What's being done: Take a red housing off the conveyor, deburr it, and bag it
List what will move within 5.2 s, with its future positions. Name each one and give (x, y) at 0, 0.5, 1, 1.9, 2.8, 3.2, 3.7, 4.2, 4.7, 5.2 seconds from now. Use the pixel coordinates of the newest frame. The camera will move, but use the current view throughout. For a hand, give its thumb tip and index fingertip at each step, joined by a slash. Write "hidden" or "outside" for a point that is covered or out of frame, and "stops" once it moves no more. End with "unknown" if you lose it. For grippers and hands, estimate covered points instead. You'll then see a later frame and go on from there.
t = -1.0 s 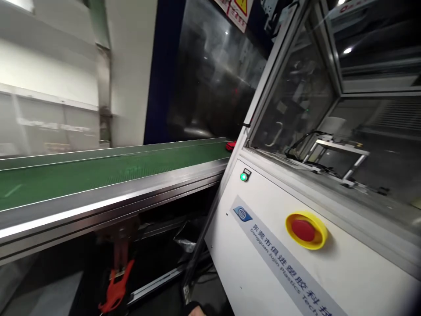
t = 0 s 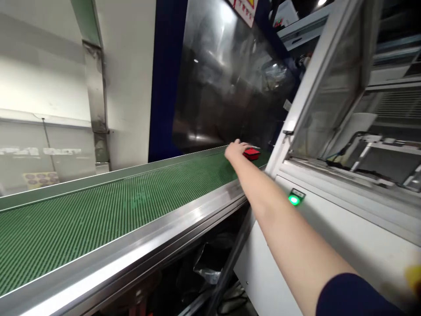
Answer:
red and black plastic housing: (251, 154) (250, 157) outside hidden hidden hidden hidden hidden hidden hidden
right hand: (228, 150)/(231, 146) (231, 155)/(236, 151) (178, 284)/(179, 244) unknown

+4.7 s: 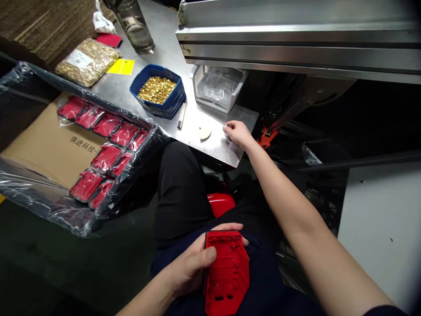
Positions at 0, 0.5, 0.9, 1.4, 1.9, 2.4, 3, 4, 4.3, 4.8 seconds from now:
red and black plastic housing: (226, 272) (229, 264) (229, 262) (230, 262) (228, 254) (231, 257) (232, 259) (230, 257) (230, 256) (226, 247)
small metal nail clipper: (228, 127) (235, 151) (230, 145) (232, 142) (236, 195) (227, 229) (236, 223) (226, 230) (241, 224) (243, 168)
left hand: (216, 253)/(239, 228) (221, 250)/(243, 225) (222, 245)/(243, 224) (220, 252)/(244, 224) (223, 247)/(237, 217) (232, 247)/(241, 220) (238, 250)/(248, 236) (233, 247)/(250, 226) (232, 246)/(247, 230) (230, 246)/(233, 208)
right hand: (224, 129)/(224, 128) (236, 155)/(237, 149) (233, 146)/(232, 149) (230, 148)/(232, 141) (239, 201)/(236, 192) (234, 242)/(226, 232) (243, 233)/(234, 226) (243, 243)/(232, 227) (250, 235)/(241, 223) (245, 172)/(245, 167)

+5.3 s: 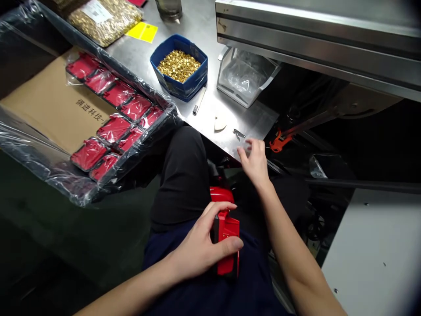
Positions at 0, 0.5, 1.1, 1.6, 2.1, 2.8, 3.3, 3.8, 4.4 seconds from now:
red and black plastic housing: (228, 243) (227, 226) (234, 224) (232, 229) (231, 231) (229, 209) (226, 217) (231, 213) (236, 203)
left hand: (243, 242)/(236, 210) (228, 195)/(234, 200) (229, 202)/(237, 197) (233, 203)/(244, 211) (234, 206)/(244, 216) (222, 190)/(231, 186) (229, 194)/(238, 199) (236, 248)/(230, 187) (224, 220)/(222, 188)
right hand: (239, 151)/(244, 147) (230, 248)/(226, 253) (236, 238)/(227, 238) (234, 228)/(225, 225) (235, 227)/(230, 239) (233, 219)/(229, 230) (231, 217)/(229, 232) (245, 200)/(236, 211) (250, 198)/(240, 198)

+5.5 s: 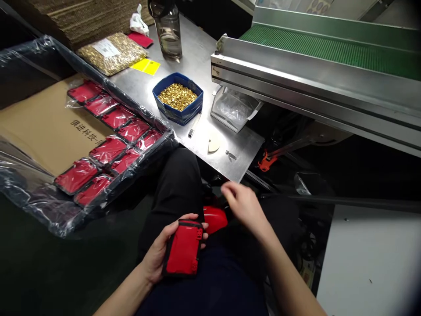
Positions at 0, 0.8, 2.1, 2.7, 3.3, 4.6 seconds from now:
beige half-round polishing pad: (213, 145) (201, 254) (195, 247) (195, 247) (198, 245) (197, 238)
left hand: (180, 219)/(197, 217) (185, 218)/(198, 220) (188, 217)/(199, 222) stops
right hand: (221, 188)/(220, 195) (205, 259)/(205, 255) (202, 254)/(206, 256) (202, 256)/(204, 255) (203, 254)/(205, 254) (204, 248)/(209, 248)

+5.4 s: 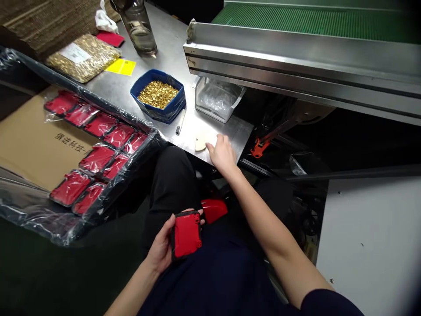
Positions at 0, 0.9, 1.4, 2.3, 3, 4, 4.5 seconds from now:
red and black plastic housing: (187, 233) (215, 219) (195, 230) (185, 243) (181, 234) (204, 216) (204, 215)
orange air blow gun: (259, 148) (259, 148) (255, 150) (226, 247) (242, 233) (255, 150) (255, 148)
left hand: (177, 213)/(192, 210) (208, 201)/(222, 199) (180, 209)/(205, 210) (174, 233)/(180, 209) (169, 232)/(184, 204) (187, 196)/(214, 193) (192, 196)/(215, 194)
right hand: (209, 144)/(213, 143) (267, 168)/(260, 169) (262, 154)/(252, 150) (245, 248)/(248, 251) (251, 238)/(262, 237) (259, 148)/(255, 144) (261, 149)/(256, 141)

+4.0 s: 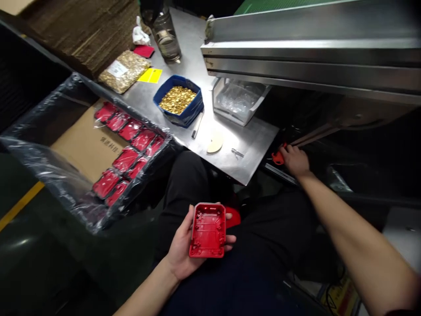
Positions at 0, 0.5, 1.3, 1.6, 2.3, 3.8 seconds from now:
red and black plastic housing: (208, 231) (208, 229) (200, 227) (195, 227) (195, 230) (225, 213)
left hand: (194, 207)/(222, 207) (198, 207)/(224, 207) (187, 205)/(214, 207) (176, 206)/(203, 200) (177, 208)/(202, 202) (209, 214)/(212, 193)
right hand: (284, 154)/(280, 149) (287, 155)/(281, 146) (202, 251)/(202, 228) (209, 249)/(221, 220) (201, 250)/(192, 238) (237, 217)/(231, 204)

